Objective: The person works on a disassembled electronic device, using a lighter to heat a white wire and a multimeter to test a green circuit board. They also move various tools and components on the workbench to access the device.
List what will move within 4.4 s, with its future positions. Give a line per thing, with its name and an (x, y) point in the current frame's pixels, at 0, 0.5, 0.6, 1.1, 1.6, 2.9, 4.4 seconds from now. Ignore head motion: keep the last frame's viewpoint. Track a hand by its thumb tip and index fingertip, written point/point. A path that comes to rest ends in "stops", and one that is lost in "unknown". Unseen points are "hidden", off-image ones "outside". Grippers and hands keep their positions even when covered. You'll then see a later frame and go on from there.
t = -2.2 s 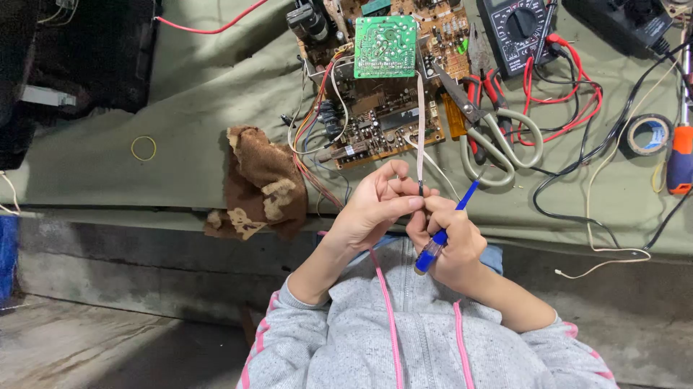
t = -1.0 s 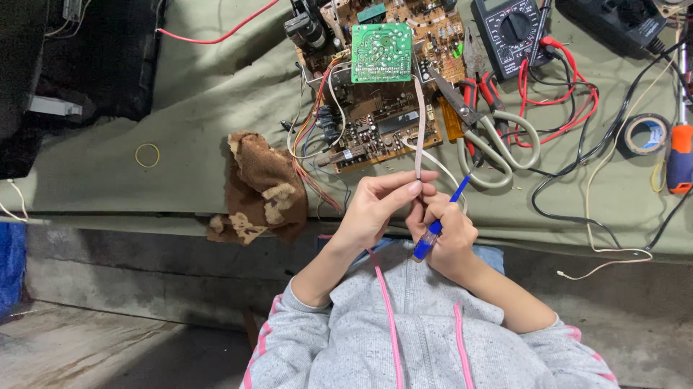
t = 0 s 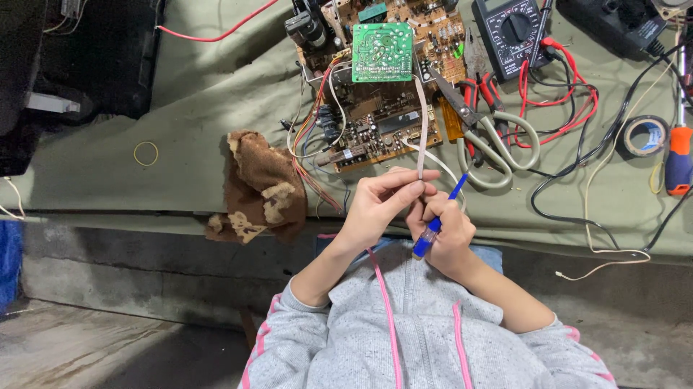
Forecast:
white flat wire: (420, 173) (419, 173) (419, 172) (409, 167) (412, 162) (405, 183) (448, 104)
blue screwdriver: (439, 220) (436, 219) (435, 218) (435, 225) (438, 223) (450, 225) (515, 114)
left hand: (426, 188)/(434, 175) (423, 188)/(432, 176) (426, 189)/(432, 174) (415, 177)/(420, 178) (416, 175)/(419, 172) (407, 197)/(415, 195) (446, 144)/(442, 105)
right hand: (423, 200)/(429, 223) (419, 199)/(424, 218) (419, 202)/(424, 220) (408, 217)/(420, 233) (414, 221)/(427, 240) (424, 232)/(433, 245) outside

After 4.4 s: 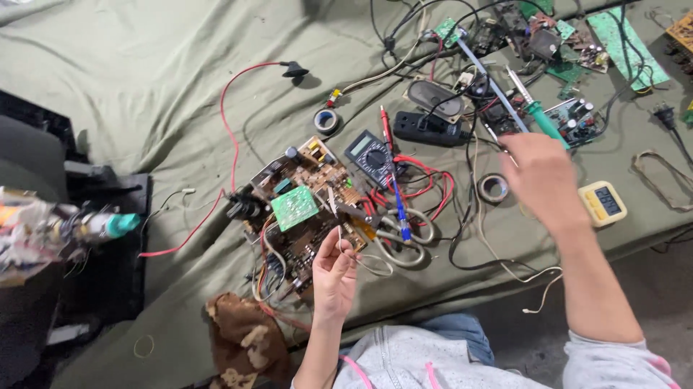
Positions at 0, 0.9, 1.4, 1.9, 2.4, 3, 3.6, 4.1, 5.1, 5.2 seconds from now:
white flat wire: (339, 229) (301, 222) (312, 229) (315, 262) (332, 254) (367, 264) (342, 266) (325, 259) (350, 251) (347, 254)
orange lighter: (365, 228) (365, 228) (364, 225) (364, 222) (363, 219) (379, 246) (372, 236) (407, 92) (419, 84) (394, 106)
oval speaker: (435, 98) (435, 98) (435, 98) (435, 98) (435, 98) (435, 98) (435, 98) (428, 92) (413, 80) (387, 92)
left hand: (348, 255)/(338, 230) (316, 252)/(309, 242) (330, 264)/(316, 238) (325, 297)/(321, 265) (342, 293)/(337, 263) (362, 288)/(362, 272) (345, 299)/(353, 291) (320, 297)/(328, 287) (338, 284)/(346, 279) (338, 284)/(345, 278)
right hand: (504, 155)/(500, 139) (398, 225)/(388, 218) (361, 233)/(358, 217) (356, 213)/(360, 218) (364, 226)/(375, 233) (358, 260)/(356, 259) (345, 240)/(349, 249) (398, 114)/(429, 73) (402, 101)/(421, 87) (386, 116)/(400, 80)

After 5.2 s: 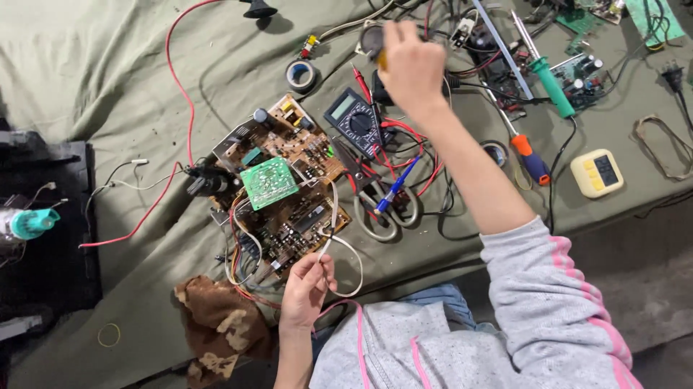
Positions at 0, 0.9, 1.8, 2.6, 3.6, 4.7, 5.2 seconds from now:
white flat wire: (331, 233) (340, 228) (321, 233) (322, 230) (330, 224) (330, 248) (330, 248)
orange lighter: (382, 58) (545, 45) (531, 38) hidden (548, 83) (512, 190) (582, 97)
oval speaker: (375, 40) (393, 50) stops
translucent glue stick: (504, 49) (525, 16) (494, 33) (495, 38) (498, 56) (491, 62) (491, 62)
green-handled soldering iron: (545, 76) (548, 79) (514, 83) (514, 83) (514, 83) (514, 83) (535, 68)
left hand: (321, 267)/(329, 259) (334, 256)/(341, 252) (313, 257)/(321, 257) (308, 251)/(317, 251) (324, 239)/(334, 238) (410, 217)/(413, 210) (409, 216)/(407, 196)
right hand: (375, 71)/(392, 25) (519, 65)/(536, 66) (509, 38)/(509, 49) outside (513, 90)/(513, 90) (492, 178)/(487, 168) (557, 89)/(566, 83)

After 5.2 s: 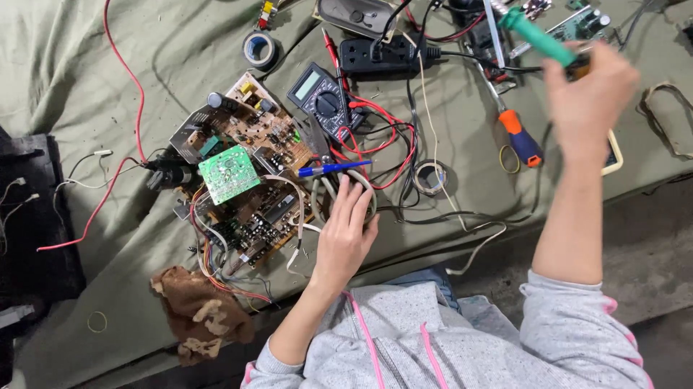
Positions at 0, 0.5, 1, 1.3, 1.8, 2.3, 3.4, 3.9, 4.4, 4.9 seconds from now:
orange lighter: (579, 67) (478, 95) (338, 133) (343, 131) (358, 156) (427, 124) (450, 20) (390, 69) (490, 62) (587, 14)
oval speaker: (356, 13) (356, 13) (356, 13) (356, 13) (356, 13) (356, 13) hidden (385, 17) (396, 22) (396, 22)
translucent glue stick: (495, 32) (495, 32) (495, 32) (495, 32) (495, 32) (495, 32) (495, 32) (495, 32) (495, 32) outside
green-handled soldering iron: (528, 30) (508, 38) (518, 46) (518, 46) (518, 46) (518, 46) (518, 46) (518, 46) (518, 46) (567, 9)
black multimeter: (324, 102) (324, 102) (318, 101) (320, 102) (338, 115) (373, 150) stops
black power strip: (380, 57) (380, 57) (380, 57) (380, 57) (380, 57) (380, 57) (406, 1) (371, 70) stops
grey-handled scissors: (330, 173) (325, 177) (330, 189) (330, 186) (334, 186) (328, 178) stops
left hand: (374, 212)/(370, 191) (364, 218)/(361, 202) (360, 233)/(365, 220) (356, 231)/(359, 215) (357, 233)/(363, 217) (364, 224)/(362, 210) (362, 225)/(360, 211) (377, 221)/(377, 208) (385, 217)/(386, 205) (381, 216)/(383, 203)
right hand: (551, 57)/(561, 50) (465, 84)/(476, 66) (331, 148)/(320, 100) (333, 151)/(322, 103) (341, 168)/(337, 117) (393, 132)/(392, 98) (406, 39)/outside (373, 92)/(399, 43) (477, 48)/(476, 36) (553, 26)/(571, 32)

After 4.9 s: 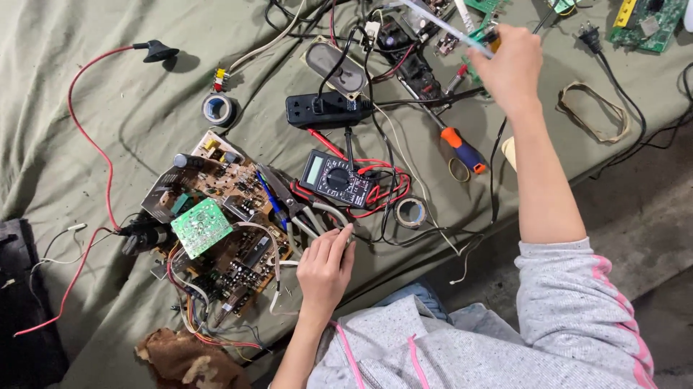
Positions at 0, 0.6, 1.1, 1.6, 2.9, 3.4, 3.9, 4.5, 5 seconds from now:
white flat wire: (277, 281) (277, 281) (277, 281) (277, 281) (277, 281) (277, 281) (277, 281) (277, 281) (262, 271)
orange lighter: (493, 40) (400, 67) (417, 54) (435, 68) (639, 10) (655, 42) (670, 70) (462, 159) (318, 282)
translucent glue stick: (444, 25) (406, 24) (386, 15) (391, 24) (235, 255) stops
green-handled soldering iron: (476, 38) (458, 64) stops
green circuit board with yellow connectors: (646, 22) (646, 22) (646, 22) (646, 22) outside (573, 11) (622, 35) hidden hidden
left hand: (351, 240)/(350, 227) (349, 242)/(347, 228) (342, 249)/(341, 233) (345, 249)/(347, 235) (359, 248)/(361, 233) (360, 248)/(362, 234) (353, 246)/(357, 233) (309, 266)/(315, 253) (259, 310)/(261, 298)
right hand: (468, 52)/(484, 55) (398, 76)/(416, 67) (405, 68)/(429, 76) (421, 67)/(435, 81) (636, 18)/outside (532, 58)/(532, 44) (648, 55)/(655, 46) (447, 134)/(435, 124) (292, 268)/(279, 268)

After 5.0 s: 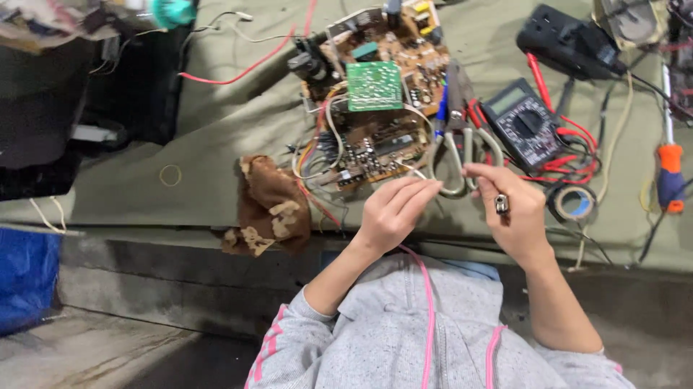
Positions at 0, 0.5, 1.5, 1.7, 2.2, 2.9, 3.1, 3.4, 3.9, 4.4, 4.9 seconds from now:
white flat wire: (424, 162) (418, 175) (411, 194) (409, 180) (396, 166) (407, 171) (407, 171) (406, 171) (408, 173) stops
orange lighter: (502, 205) (465, 195) (453, 186) (453, 175) (418, 195) (422, 201) (417, 205) (424, 198) (419, 200) (417, 194) (415, 189)
left hand: (429, 194)/(438, 184) (405, 195)/(407, 174) (398, 221)/(409, 217) (391, 203)/(406, 207) (366, 186)/(386, 196) (374, 191)/(392, 198) (376, 192)/(392, 197) (375, 193)/(393, 198) (377, 195)/(394, 201) stops
right hand: (481, 177)/(466, 169) (436, 176)/(426, 156) (404, 185)/(409, 185) (408, 165)/(413, 172) (412, 202)/(395, 179) (424, 182)/(417, 217) (423, 180)/(415, 219) (431, 174)/(422, 212) (418, 176)/(410, 212) (412, 173)/(411, 205) (408, 172)/(404, 204)

